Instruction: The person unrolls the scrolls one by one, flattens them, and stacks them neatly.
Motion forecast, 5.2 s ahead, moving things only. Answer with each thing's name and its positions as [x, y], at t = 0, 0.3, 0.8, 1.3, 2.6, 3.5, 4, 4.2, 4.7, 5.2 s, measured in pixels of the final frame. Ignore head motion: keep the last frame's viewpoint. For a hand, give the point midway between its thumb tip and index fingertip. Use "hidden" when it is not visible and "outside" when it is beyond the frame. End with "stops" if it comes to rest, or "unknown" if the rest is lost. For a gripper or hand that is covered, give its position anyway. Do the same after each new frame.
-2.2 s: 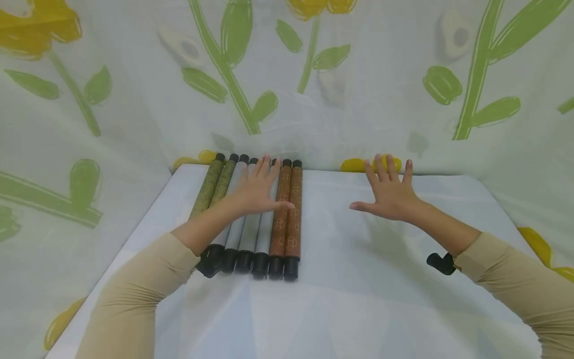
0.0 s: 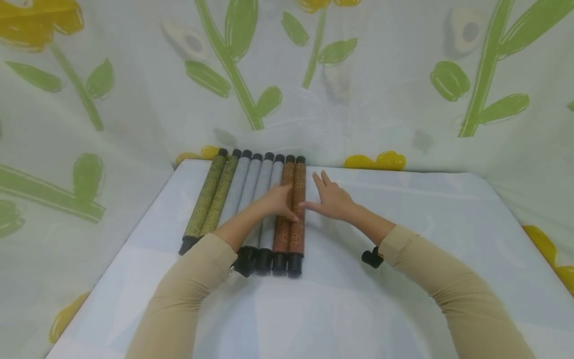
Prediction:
brown patterned scroll: [291, 211] [291, 211] [292, 212] [296, 212] [312, 214] [339, 216] [361, 218] [370, 221] [383, 219] [383, 218]
left hand: [293, 201] [294, 205] [295, 205] [298, 205] [312, 203] [339, 205] [362, 209] [370, 214] [380, 216] [381, 216]
right hand: [306, 189] [298, 190] [295, 195] [296, 197] [309, 196] [336, 198] [359, 200] [368, 202] [379, 202] [383, 203]

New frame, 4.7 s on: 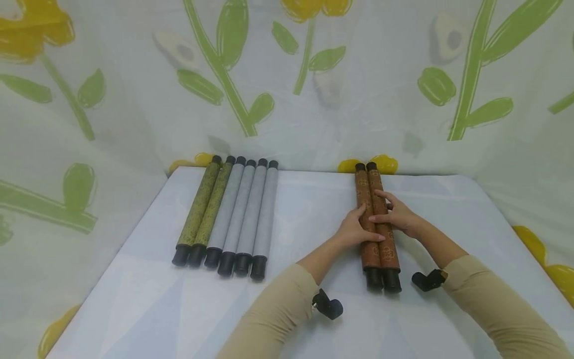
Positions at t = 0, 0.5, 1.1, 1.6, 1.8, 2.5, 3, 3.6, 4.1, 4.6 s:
left hand: [373, 219] [374, 219] [370, 218] [370, 223] [372, 222] [363, 222] stops
right hand: [372, 205] [376, 206] [379, 206] [381, 210] [379, 212] [383, 217] [391, 217] [394, 217] [401, 218] [398, 222]

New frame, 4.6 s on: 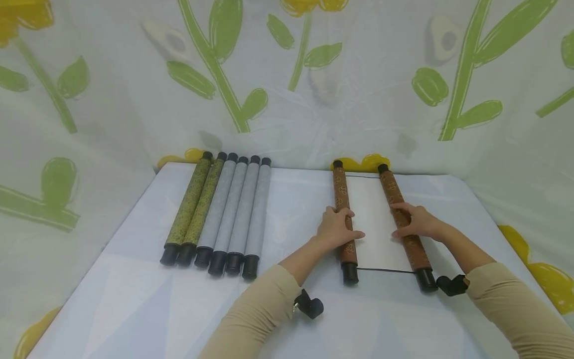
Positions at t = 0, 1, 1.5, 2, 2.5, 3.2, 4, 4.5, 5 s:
left hand: [357, 225] [345, 222] [340, 221] [334, 219] [335, 221] [329, 222] [329, 221] [325, 222] [320, 221]
right hand: [390, 221] [407, 226] [405, 227] [414, 229] [415, 231] [424, 231] [424, 232] [432, 232] [435, 233]

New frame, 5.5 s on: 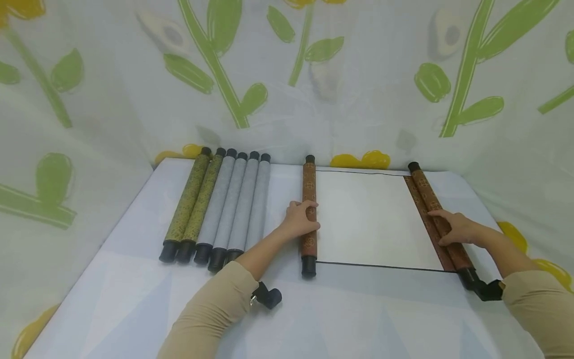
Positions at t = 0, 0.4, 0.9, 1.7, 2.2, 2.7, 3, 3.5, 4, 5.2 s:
left hand: [317, 216] [316, 215] [315, 217] [309, 216] [315, 216] [321, 215] [320, 216] [318, 215] [314, 217] [304, 213]

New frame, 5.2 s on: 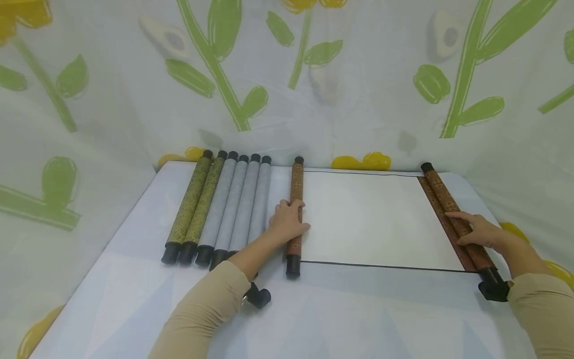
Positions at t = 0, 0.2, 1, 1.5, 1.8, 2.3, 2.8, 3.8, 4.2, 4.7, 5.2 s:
left hand: [304, 215] [302, 215] [297, 213] [303, 213] [304, 213] [300, 213] [297, 214] [289, 209] [289, 209] [287, 207] [280, 197]
right hand: [454, 230] [453, 230] [455, 229] [464, 228] [467, 228] [467, 228] [467, 228] [466, 228] [467, 229] [463, 215] [440, 206]

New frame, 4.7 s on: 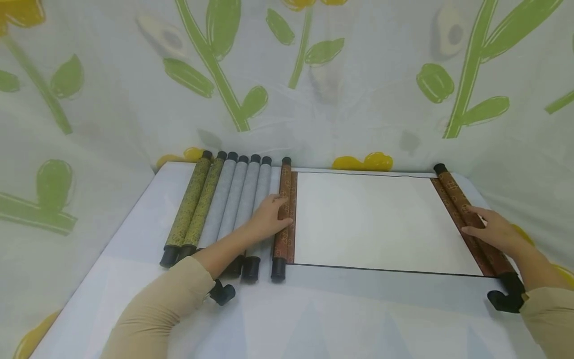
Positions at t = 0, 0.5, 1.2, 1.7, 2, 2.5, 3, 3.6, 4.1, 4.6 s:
left hand: [288, 209] [281, 199] [262, 193] [253, 197] [252, 198] [251, 199] [252, 204] [253, 208] stops
right hand: [466, 217] [444, 208] [415, 203] [386, 198] [368, 191] [337, 182] [304, 185] [275, 188] [256, 203] [254, 205]

